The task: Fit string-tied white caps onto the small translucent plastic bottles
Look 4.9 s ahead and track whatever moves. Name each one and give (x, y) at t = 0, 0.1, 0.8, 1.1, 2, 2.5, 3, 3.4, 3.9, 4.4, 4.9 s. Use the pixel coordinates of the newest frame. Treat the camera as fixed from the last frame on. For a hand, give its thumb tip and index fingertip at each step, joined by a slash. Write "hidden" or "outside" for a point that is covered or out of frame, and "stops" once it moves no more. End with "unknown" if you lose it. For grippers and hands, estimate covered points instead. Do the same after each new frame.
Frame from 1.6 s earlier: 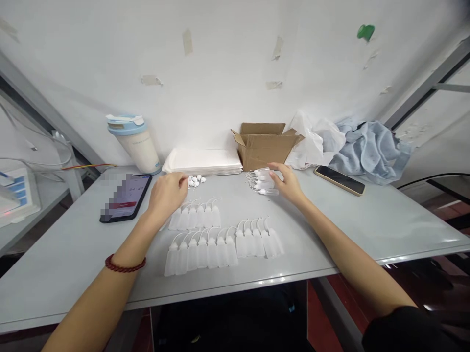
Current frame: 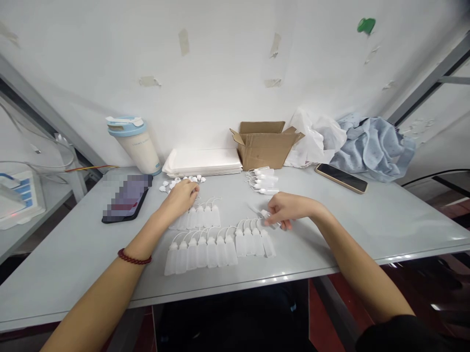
small translucent plastic bottle: (271, 219) (267, 210) (247, 203) stops
left hand: (196, 192)/(198, 195) (195, 192)/(197, 195) (234, 202)/(235, 198) (234, 200)/(237, 202) (236, 200)/(234, 201) (237, 200)/(234, 205) (237, 205)/(237, 205) (237, 203)/(236, 205) (238, 204)/(238, 205) (237, 199)/(236, 209) (238, 206)/(241, 207)
right hand: (266, 225)/(280, 222) (261, 216)/(274, 214) (241, 205)/(249, 203) (242, 205)/(247, 204) (239, 211)/(246, 206) (240, 210)/(247, 208) (240, 211)/(248, 206) (241, 212)/(250, 206) (242, 211)/(249, 206) (244, 206)/(251, 204) (244, 210)/(248, 205)

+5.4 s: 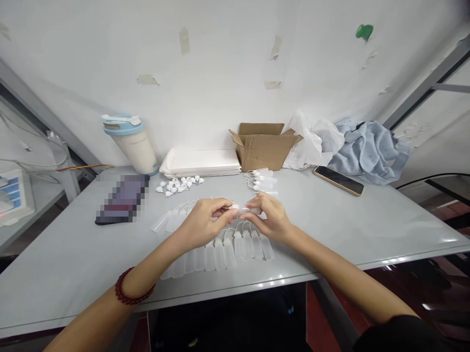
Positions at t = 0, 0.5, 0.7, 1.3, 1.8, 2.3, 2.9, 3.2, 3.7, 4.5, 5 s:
small translucent plastic bottle: (248, 210) (247, 211) (246, 210) (249, 208) (250, 206) (271, 183) (270, 184) stops
small translucent plastic bottle: (267, 247) (267, 247) (267, 247) (267, 247) (267, 247) (267, 247) (267, 247) (267, 247) (267, 247) (256, 215) (246, 221)
small white cap: (235, 207) (235, 209) (235, 208) (237, 208) (238, 208) (260, 182) (259, 184) (258, 183) (258, 183) hidden hidden
small white cap: hidden hidden hidden hidden hidden hidden hidden hidden (186, 189) (226, 207) (236, 205)
left hand: (239, 209)/(239, 220) (238, 206)/(237, 217) (238, 205)/(233, 226) (238, 210)/(234, 222) (237, 212)/(235, 217) (194, 183)/(197, 185) (173, 185)/(177, 185) (180, 191)/(185, 189) (187, 191)/(191, 188) (228, 206)/(226, 200) (237, 206)/(236, 202)
right hand: (241, 216)/(248, 211) (240, 217)/(247, 210) (241, 217)/(245, 213) (243, 209)/(249, 209) (243, 202)/(251, 206) (266, 182)/(269, 180) (265, 183)/(265, 183) (266, 192)/(270, 196) (266, 247)/(285, 249) (252, 215)/(260, 221) (244, 218)/(245, 226)

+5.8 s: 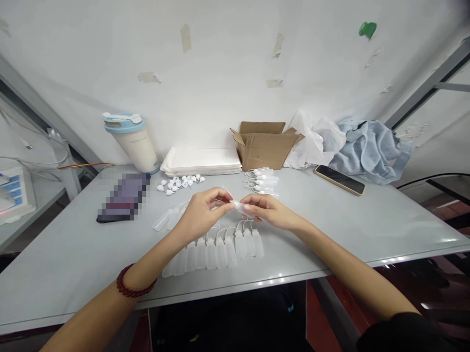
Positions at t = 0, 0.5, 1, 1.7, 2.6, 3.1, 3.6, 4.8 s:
left hand: (237, 204)/(234, 203) (238, 203)/(235, 206) (239, 206)/(239, 206) (238, 208)/(240, 206) (239, 206)/(239, 210) (237, 205)/(228, 219) stops
right hand: (243, 206)/(240, 212) (243, 204)/(241, 209) (243, 203)/(240, 209) (243, 203)/(242, 208) (245, 200)/(249, 211) (239, 211)/(238, 209) (245, 204)/(242, 209) (245, 204)/(245, 213)

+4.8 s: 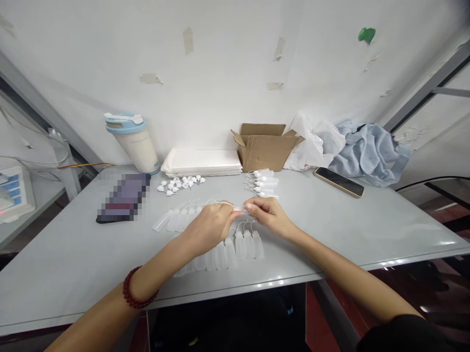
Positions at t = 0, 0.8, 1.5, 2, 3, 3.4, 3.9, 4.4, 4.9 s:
small translucent plastic bottle: (246, 210) (247, 211) (266, 185) (269, 186) (269, 186) (269, 186) (269, 186) (269, 186) hidden
small translucent plastic bottle: (258, 246) (258, 246) (258, 246) (258, 246) (258, 247) (260, 243) (262, 233) (253, 217) (249, 222)
small white cap: (236, 209) (238, 211) (256, 183) (259, 184) hidden hidden hidden hidden hidden
small white cap: hidden hidden hidden hidden hidden (197, 191) (219, 201) (231, 207) (238, 209)
left hand: (239, 210)/(231, 223) (243, 214)/(231, 229) (225, 202)/(225, 205) (188, 179)/(190, 184) (171, 199)/(179, 195) (197, 194)/(199, 191) (225, 205)/(224, 201) (234, 210)/(233, 205) (241, 213)/(238, 206)
right hand: (245, 205)/(245, 215) (246, 204)/(246, 216) (263, 181)/(260, 183) (271, 179)/(269, 175) (258, 241)/(274, 249) (259, 238)/(274, 245) (258, 231)/(271, 234) (249, 217)/(253, 220) (245, 222)/(241, 222)

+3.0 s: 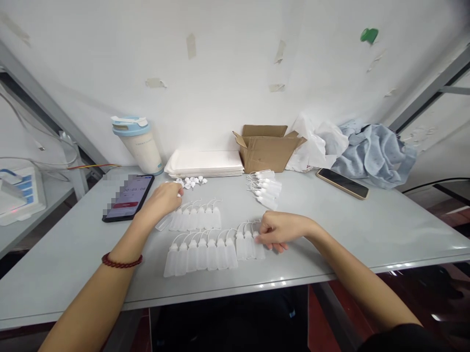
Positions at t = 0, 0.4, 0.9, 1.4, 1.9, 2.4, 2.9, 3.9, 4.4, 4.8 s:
small translucent plastic bottle: (259, 247) (261, 244) (263, 234) (254, 217) (250, 223) (249, 214) (250, 213) (248, 205) stops
small white cap: hidden (199, 191) (221, 202) (233, 208) (239, 210) (238, 208) (240, 210) (235, 206) stops
left hand: (174, 199)/(182, 196) (199, 194)/(201, 192) (226, 206)/(226, 202) (235, 211)/(234, 206) (242, 213)/(239, 207) (244, 212)/(241, 209) (243, 214)/(245, 212) (241, 210)/(239, 216) (241, 204)/(237, 221) (238, 210)/(237, 219)
right hand: (260, 242)/(276, 250) (260, 239)/(275, 246) (259, 232)/(272, 236) (250, 218)/(254, 221) (246, 223)/(243, 223) (248, 206)/(243, 209) (247, 203)/(247, 206) (248, 204)/(247, 204) (250, 201)/(248, 200) (252, 198)/(250, 203)

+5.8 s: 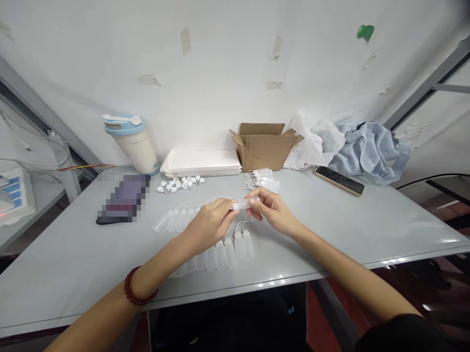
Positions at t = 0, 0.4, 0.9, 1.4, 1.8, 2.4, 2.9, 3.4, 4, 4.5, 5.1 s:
small translucent plastic bottle: (248, 203) (248, 204) (246, 204) (246, 205) (247, 203) (245, 205) (246, 207) (245, 207) (247, 211) (247, 213) (248, 216)
small white cap: (236, 206) (237, 206) (235, 207) (235, 208) (237, 205) (235, 207) (237, 207) (236, 207) (238, 212) (239, 213) (241, 219)
left hand: (235, 211)/(237, 216) (241, 206)/(239, 223) (239, 212)/(237, 219) (240, 212)/(236, 218) (241, 204)/(238, 224) (241, 211)/(238, 217) (239, 207)/(231, 225) (239, 209)/(232, 225) (241, 215)/(234, 226) (242, 212)/(232, 233) (245, 224)/(236, 226)
right hand: (250, 199)/(248, 202) (249, 201)/(247, 201) (249, 200)/(247, 202) (249, 201)/(247, 203) (249, 200)/(247, 201) (248, 201)/(247, 204) (245, 206)/(240, 206) (246, 204)/(241, 208) (245, 209)/(242, 216) (246, 210)/(242, 217) (244, 200)/(253, 220)

